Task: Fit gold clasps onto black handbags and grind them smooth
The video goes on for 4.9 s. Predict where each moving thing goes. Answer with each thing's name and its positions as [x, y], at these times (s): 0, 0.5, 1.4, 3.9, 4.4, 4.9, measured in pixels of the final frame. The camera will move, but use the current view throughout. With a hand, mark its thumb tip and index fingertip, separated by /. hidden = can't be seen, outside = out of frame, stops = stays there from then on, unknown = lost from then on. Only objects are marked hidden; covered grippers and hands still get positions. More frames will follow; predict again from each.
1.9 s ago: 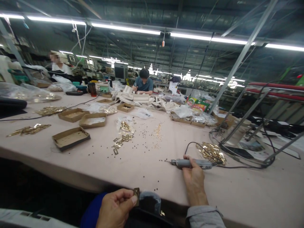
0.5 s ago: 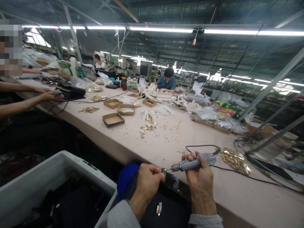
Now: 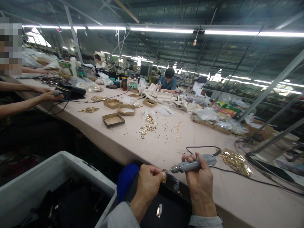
gray electric screwdriver: [194, 165] [195, 166] [201, 163] [202, 137] [203, 137] [207, 139]
black handbag: [164, 209] [164, 210] [167, 212] hidden hidden [169, 178]
right hand: [199, 155]/[198, 156] [201, 155]/[200, 156] [190, 155]/[197, 151] [205, 133]/[206, 136] [206, 132]/[208, 137] [212, 138]/[213, 138]

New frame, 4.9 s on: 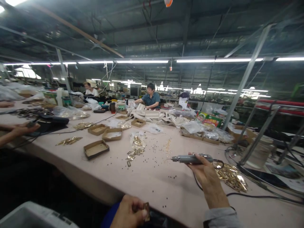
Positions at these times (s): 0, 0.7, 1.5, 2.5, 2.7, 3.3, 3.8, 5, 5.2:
gray electric screwdriver: [191, 159] [176, 209] [174, 209] [168, 218] [170, 211] [173, 209] [172, 209] [172, 207] [175, 207]
gold clasp plate: [146, 211] [138, 225] [137, 222] [140, 224] [138, 223] [138, 223] [139, 224] [137, 219] [136, 218]
black handbag: [154, 222] outside outside outside outside outside outside outside outside
left hand: [150, 216]/[145, 216] [140, 227]/outside [139, 224]/[136, 225] [141, 227]/[139, 227] [139, 225]/[138, 226] [139, 227]/[137, 225] outside/[137, 227] outside/[137, 223] outside/[135, 224]
right hand: [196, 157]/[198, 157] [184, 206]/[184, 198] [180, 207]/[182, 195] [163, 227]/[170, 204] [171, 211]/[176, 196] [175, 206]/[179, 197] [171, 206]/[176, 196] [175, 201]/[179, 194] [177, 201]/[180, 198]

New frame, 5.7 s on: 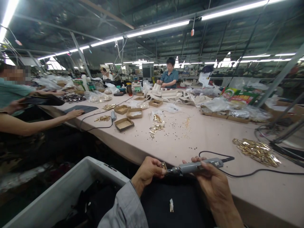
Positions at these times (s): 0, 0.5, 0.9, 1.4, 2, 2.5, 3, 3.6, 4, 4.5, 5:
gray electric screwdriver: [197, 167] [198, 164] [193, 165] [197, 165] [196, 167] [196, 170] [196, 173] [195, 173] [196, 168] [196, 165] [199, 165]
right hand: [203, 162]/[205, 161] [195, 165]/[201, 157] [187, 167]/[193, 157] [193, 165]/[201, 157] [192, 169]/[201, 159] [193, 174]/[201, 163] [191, 179]/[199, 168] [190, 179]/[198, 169] [193, 172]/[200, 162] [196, 168]/[204, 158] [199, 166]/[206, 158]

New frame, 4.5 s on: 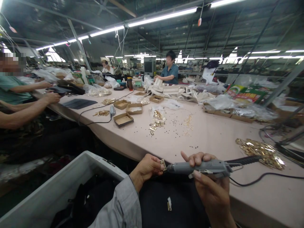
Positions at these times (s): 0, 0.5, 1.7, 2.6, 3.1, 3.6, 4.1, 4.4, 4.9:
gray electric screwdriver: [199, 168] [202, 168] [207, 169] [202, 171] [203, 171] [202, 172] stops
right hand: [198, 171]/[208, 161] [203, 169]/[211, 161] [210, 163]/[215, 163] [208, 166]/[210, 166] [209, 167]/[212, 167] [208, 167]/[212, 167] [210, 168]/[212, 168] [207, 167]/[211, 168] [207, 166]/[210, 169]

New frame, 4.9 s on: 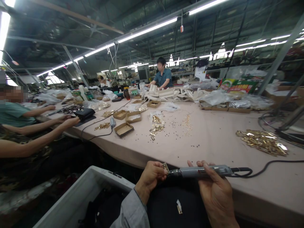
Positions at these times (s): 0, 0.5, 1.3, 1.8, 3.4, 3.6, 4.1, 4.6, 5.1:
gray electric screwdriver: [202, 172] [202, 173] [201, 173] [202, 174] [201, 181] [201, 181] [199, 180] [195, 179] [192, 183]
right hand: [206, 163]/[210, 166] [206, 164]/[211, 166] [205, 164]/[210, 165] [206, 164]/[211, 166] [195, 178]/[209, 174] [194, 179]/[208, 175] [192, 177]/[206, 173] [187, 178]/[201, 171] [184, 182]/[197, 174]

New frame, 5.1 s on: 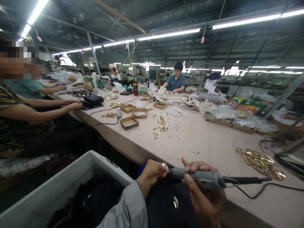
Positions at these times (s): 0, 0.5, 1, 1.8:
gray electric screwdriver: [197, 177] [191, 165] [178, 155] [177, 154]
left hand: [166, 170]/[165, 170] [167, 170]/[165, 170] [169, 172]/[166, 172] [173, 175]/[169, 175]
right hand: [189, 176]/[203, 171] [183, 166]/[190, 158] [172, 164]/[174, 151] [174, 169]/[172, 156]

